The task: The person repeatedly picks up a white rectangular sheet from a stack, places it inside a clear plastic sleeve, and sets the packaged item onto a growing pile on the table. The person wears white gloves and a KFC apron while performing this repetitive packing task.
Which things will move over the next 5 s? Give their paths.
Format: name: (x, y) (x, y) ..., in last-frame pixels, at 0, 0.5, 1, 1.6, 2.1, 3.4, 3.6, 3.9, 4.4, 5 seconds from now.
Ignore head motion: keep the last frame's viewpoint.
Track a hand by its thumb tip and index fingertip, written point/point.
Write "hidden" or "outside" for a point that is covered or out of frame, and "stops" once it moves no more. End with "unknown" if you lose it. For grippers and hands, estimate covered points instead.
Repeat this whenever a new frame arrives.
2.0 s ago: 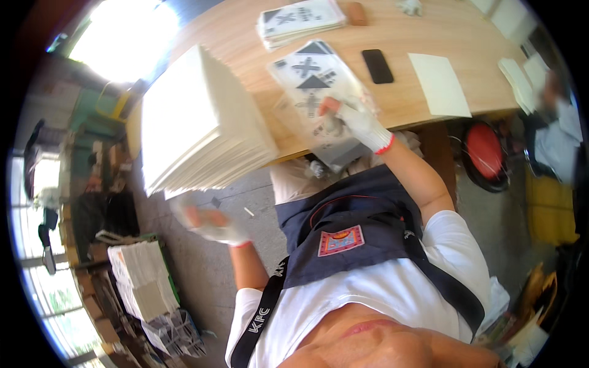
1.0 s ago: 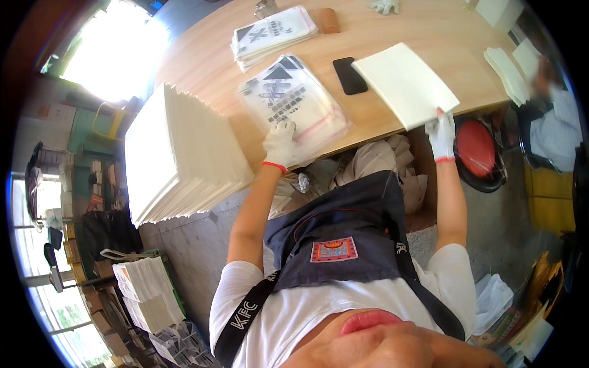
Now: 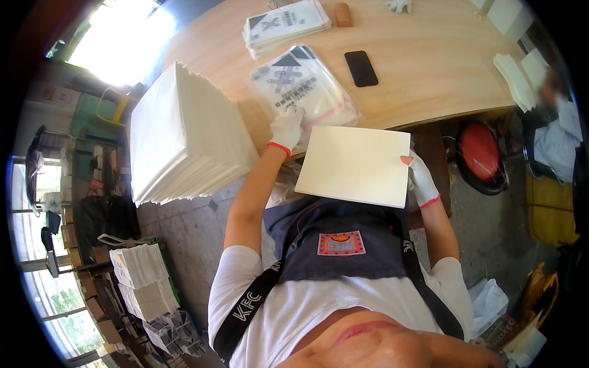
white rectangular sheet: (355, 166) (347, 158) (344, 138) (341, 147) (336, 157) (302, 118) (304, 117) (300, 116) (300, 127) (153, 122)
clear printed plastic sleeve: (302, 99) (301, 97) (295, 93) (289, 105) (296, 122) (306, 125) (308, 124) (305, 125) (300, 127) (156, 122)
left hand: (298, 128)/(300, 117) (291, 127)/(297, 116) (278, 127)/(283, 115) (278, 146)/(281, 132) (327, 147)/(326, 140) (299, 170)/(305, 170) (295, 176)/(299, 174) (298, 169)/(300, 160) (282, 166)/(284, 167) (132, 185)/(137, 177)
right hand: (401, 154)/(391, 145) (394, 147)/(383, 140) (387, 152)/(383, 140) (384, 157)/(379, 150) (373, 177)/(368, 172) (319, 168)/(319, 167) (414, 136)/(414, 134) (386, 151)/(384, 138) (350, 140)/(354, 142) (228, 107)/(241, 123)

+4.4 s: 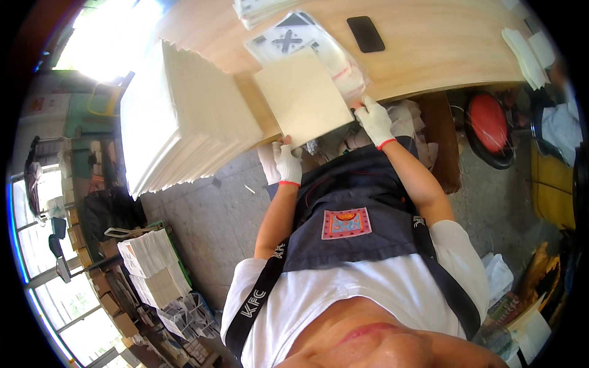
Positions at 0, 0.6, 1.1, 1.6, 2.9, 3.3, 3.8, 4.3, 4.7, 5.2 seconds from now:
white rectangular sheet: (303, 96) (146, 99) (151, 107) (145, 111) stops
clear printed plastic sleeve: (303, 96) (147, 100) (151, 107) (145, 111) stops
stack of printed plastic sleeves: (311, 53) (311, 53) (311, 53) (311, 53) (301, 58) stops
left hand: (286, 137)/(288, 139) (126, 176)/(130, 167) (125, 179)/(132, 153) (174, 217)/(152, 204) (339, 83)/(329, 63) (330, 81)/(325, 64) (337, 84)/(329, 65) stops
right hand: (357, 107)/(361, 110) (222, 78)/(238, 94) (182, 83)/(168, 71) (296, 83)/(287, 71) (344, 55)/(338, 60) (331, 60)/(342, 48) (340, 70)/(345, 55) (355, 64)/(346, 56) (347, 66)/(352, 64) (359, 63)/(356, 56)

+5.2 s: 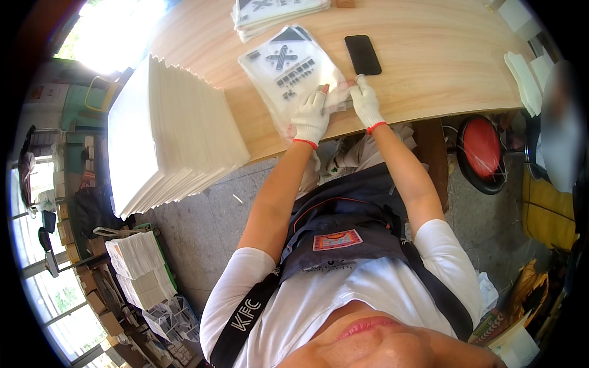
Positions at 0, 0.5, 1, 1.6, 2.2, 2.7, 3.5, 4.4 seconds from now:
left hand: (331, 104)/(326, 87) (330, 105)/(324, 88) (285, 96)/(265, 84) (293, 91)/(278, 74) (295, 63)/(281, 51) outside outside (382, 80)/(375, 91)
right hand: (353, 86)/(352, 78) (340, 83)/(336, 81) (357, 68)/(350, 56) (312, 85)/(309, 63) (369, 59)/(374, 42) (410, 80)/(414, 63) (409, 78)/(412, 61) (418, 66)/(423, 53)

